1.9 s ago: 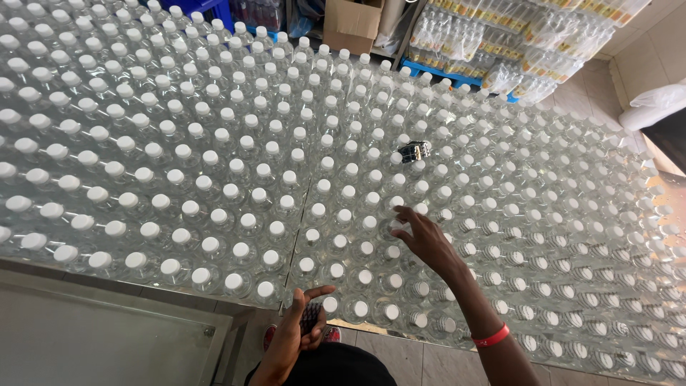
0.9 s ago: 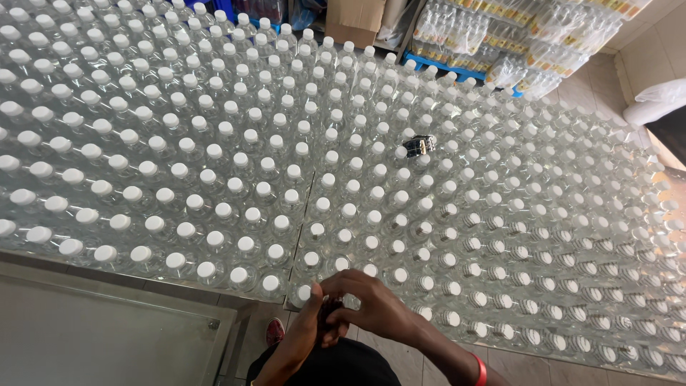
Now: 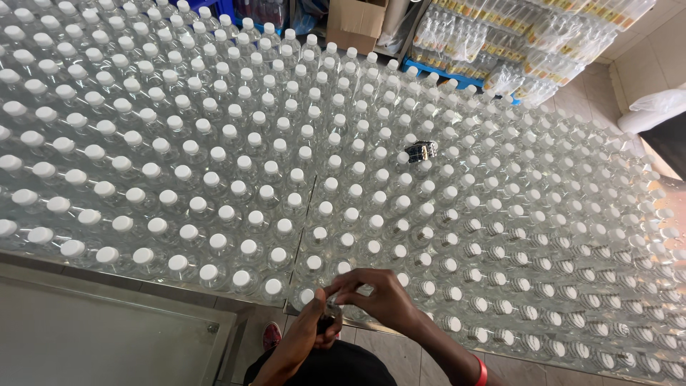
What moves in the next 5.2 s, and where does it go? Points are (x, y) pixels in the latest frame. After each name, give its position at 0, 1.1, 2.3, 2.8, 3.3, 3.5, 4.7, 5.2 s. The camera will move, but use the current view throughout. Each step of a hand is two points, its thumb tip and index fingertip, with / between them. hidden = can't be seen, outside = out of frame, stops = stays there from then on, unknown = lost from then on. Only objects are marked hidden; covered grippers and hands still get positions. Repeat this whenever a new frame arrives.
stack of dark printed cap seals: (327, 318) (313, 308) (307, 315) (314, 323) (312, 322) (308, 315) (298, 315) (298, 317)
clear plastic cap seal: (331, 303) (379, 218) (378, 218) (375, 220) (375, 220) (375, 220) hidden hidden
clear plastic cap seal: hidden hidden hidden hidden (315, 307) (329, 276) (355, 206) (356, 210)
left hand: (321, 288)/(353, 284) (301, 283)/(336, 278) (294, 289)/(329, 284) (301, 290)/(329, 328) (305, 289)/(319, 321) (296, 289)/(333, 282) (283, 290)/(323, 286) (285, 293)/(324, 289)
right hand: (334, 302)/(331, 290) (381, 216)/(382, 216) (379, 232)/(372, 211) (322, 311)/(309, 298) (325, 307)/(310, 295) (336, 273)/(330, 267) (361, 203)/(360, 204) (356, 217)/(349, 191)

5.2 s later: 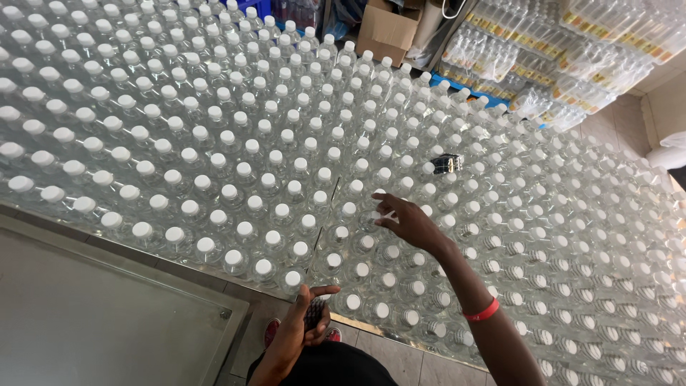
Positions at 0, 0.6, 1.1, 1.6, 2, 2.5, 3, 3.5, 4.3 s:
stack of dark printed cap seals: (314, 313) (311, 313) (317, 315) (318, 322) (306, 312) (298, 311) stops
clear plastic cap seal: hidden hidden hidden (318, 303) (330, 264) (344, 197) (348, 205) (349, 206) (345, 210)
left hand: (304, 288)/(340, 289) (301, 287)/(338, 290) (305, 282)/(336, 320) (316, 290)/(340, 314) (294, 286)/(331, 278) (286, 286)/(323, 279) (287, 282)/(324, 281) (287, 283)/(324, 282) (282, 287)/(321, 280)
right hand: (377, 222)/(373, 196) (376, 228)/(371, 210) (320, 312)/(312, 292) (331, 304)/(312, 285) (337, 257)/(337, 258) (346, 197)/(345, 186) (352, 208)/(353, 203) (352, 219)/(343, 190) (344, 223)/(338, 201)

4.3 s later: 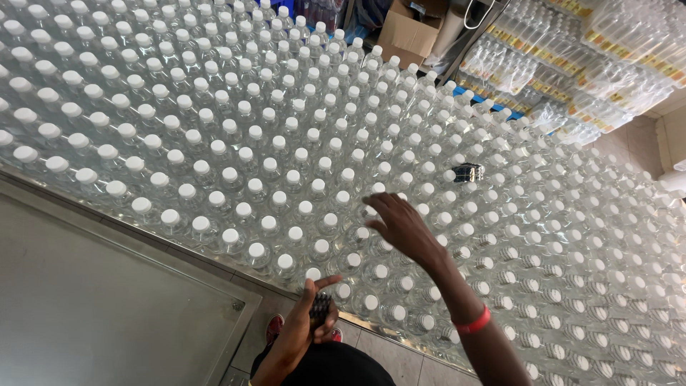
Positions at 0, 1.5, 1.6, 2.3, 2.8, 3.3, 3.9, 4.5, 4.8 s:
stack of dark printed cap seals: (320, 307) (391, 330) (390, 329) (389, 330) (378, 324) (350, 304) (350, 303) (368, 307) (367, 293)
clear plastic cap seal: hidden (474, 215) (472, 215) (475, 229) (475, 231) (470, 230) hidden hidden hidden
clear plastic cap seal: hidden hidden hidden hidden hidden hidden hidden (382, 288) (427, 236)
left hand: (308, 282)/(343, 278) (387, 304)/(409, 300) (384, 304)/(407, 300) (383, 304)/(407, 305) (371, 300)/(397, 303) (348, 276)/(376, 285) (354, 268)/(370, 313) (374, 276)/(392, 297) (366, 263)/(392, 266)
right hand: (368, 223)/(363, 202) (477, 217)/(477, 207) (476, 217)/(475, 208) (477, 234)/(477, 232) (472, 236)/(477, 230) (472, 240)/(465, 223) (357, 293)/(356, 276) (390, 291)/(379, 272) (437, 235)/(438, 231)

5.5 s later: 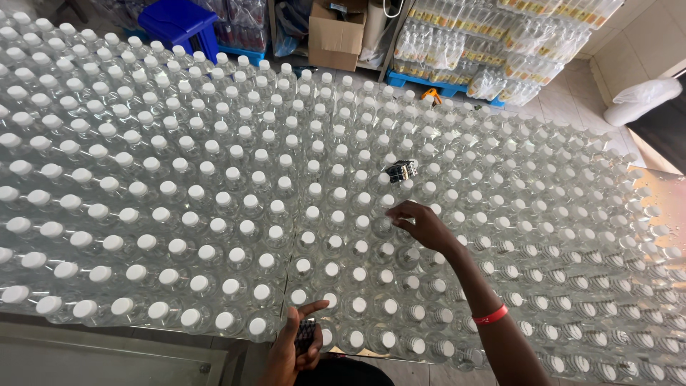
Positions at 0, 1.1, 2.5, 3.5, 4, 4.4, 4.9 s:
stack of dark printed cap seals: (305, 335) (313, 332) (296, 333) (295, 333) (294, 335) (292, 337) (302, 341)
left hand: (293, 308)/(329, 303) (297, 301)/(330, 338) (280, 309)/(316, 299) (279, 310)/(318, 302) (278, 311)/(317, 304) (277, 313)/(315, 305) (285, 308)/(330, 322)
right hand: (394, 223)/(388, 215) (317, 330)/(305, 305) (363, 210)/(362, 204) (365, 226)/(361, 220) (361, 229)/(356, 217) (359, 231)/(357, 216) (303, 332)/(294, 316)

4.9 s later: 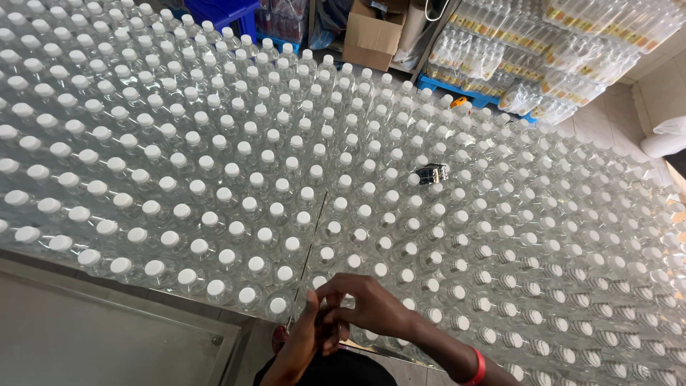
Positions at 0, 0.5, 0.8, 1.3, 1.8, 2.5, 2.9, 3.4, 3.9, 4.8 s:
stack of dark printed cap seals: (323, 325) (324, 331) (318, 321) (307, 318) (308, 316) (305, 316) (307, 315) (312, 318) (310, 321) (290, 321)
clear plastic cap seal: hidden (327, 314) (335, 283) (363, 199) (369, 206) (367, 208) (363, 210) hidden hidden hidden
clear plastic cap seal: hidden hidden hidden hidden hidden hidden hidden hidden (311, 296) (339, 198)
left hand: (310, 290)/(351, 310) (322, 298)/(354, 303) (309, 293)/(340, 281) (294, 293)/(329, 286) (296, 291)/(330, 287) (293, 291)/(327, 285) (295, 290)/(329, 287) (294, 288)/(335, 315) (297, 296)/(335, 285) (272, 298)/(311, 290)
right hand: (325, 316)/(319, 300) (334, 313)/(324, 301) (342, 285)/(341, 280) (365, 199)/(363, 190) (368, 206)/(369, 207) (365, 219)/(365, 203) (365, 220)/(357, 208) (313, 309)/(303, 299) (317, 304)/(312, 287) (347, 202)/(339, 192)

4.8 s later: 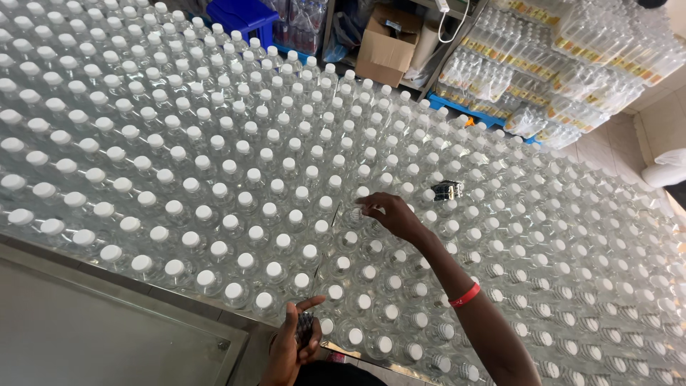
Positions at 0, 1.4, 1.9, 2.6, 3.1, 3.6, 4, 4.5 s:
stack of dark printed cap seals: (304, 328) (310, 350) (299, 370) (267, 349) (274, 352) (281, 350) (266, 343) (290, 356)
clear plastic cap seal: hidden hidden (297, 347) (283, 309) (290, 310) stops
left hand: (289, 304)/(325, 298) (297, 318)/(340, 325) (290, 333)/(326, 355) (248, 324)/(282, 308) (262, 326)/(290, 307) (274, 327)/(288, 305) (243, 324)/(277, 301) (273, 325)/(319, 310)
right hand: (364, 213)/(356, 202) (312, 334)/(302, 321) (306, 343)/(295, 330) (291, 304)/(283, 300) (295, 309)/(288, 302) (296, 324)/(292, 310) (290, 326)/(280, 301) (295, 339)/(280, 331)

